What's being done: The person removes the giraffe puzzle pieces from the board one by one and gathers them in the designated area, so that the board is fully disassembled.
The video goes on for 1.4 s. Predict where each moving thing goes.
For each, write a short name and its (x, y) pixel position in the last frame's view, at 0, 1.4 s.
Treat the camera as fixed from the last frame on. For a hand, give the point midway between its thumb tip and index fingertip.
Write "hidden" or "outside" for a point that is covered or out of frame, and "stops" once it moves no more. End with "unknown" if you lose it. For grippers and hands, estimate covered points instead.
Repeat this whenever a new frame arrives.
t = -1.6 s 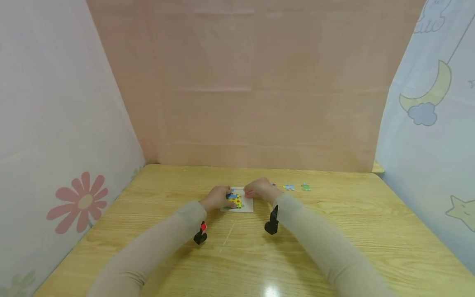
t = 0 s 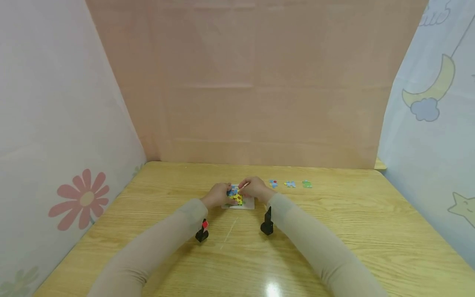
yellow and blue giraffe puzzle piece: (237, 194) (257, 181)
right hand: (242, 192) (263, 180)

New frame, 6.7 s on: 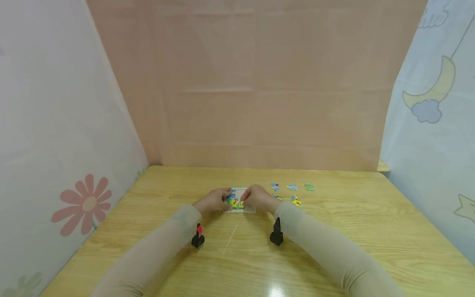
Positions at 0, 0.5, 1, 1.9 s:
yellow and green giraffe puzzle piece: (239, 205) (239, 205) (244, 200) (265, 194)
right hand: (246, 206) (246, 205) (251, 200) (274, 193)

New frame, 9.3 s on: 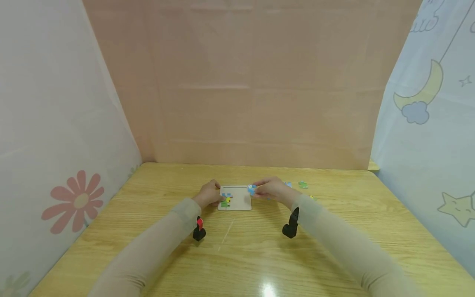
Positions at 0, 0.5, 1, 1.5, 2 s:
blue sky puzzle piece: (252, 190) (266, 201) (273, 213) stops
right hand: (257, 190) (273, 202) (279, 213) (279, 212) (282, 206)

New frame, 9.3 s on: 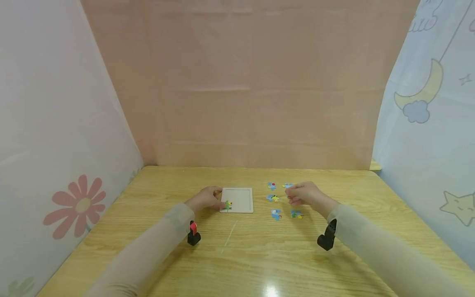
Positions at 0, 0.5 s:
right hand: (291, 195) (274, 189)

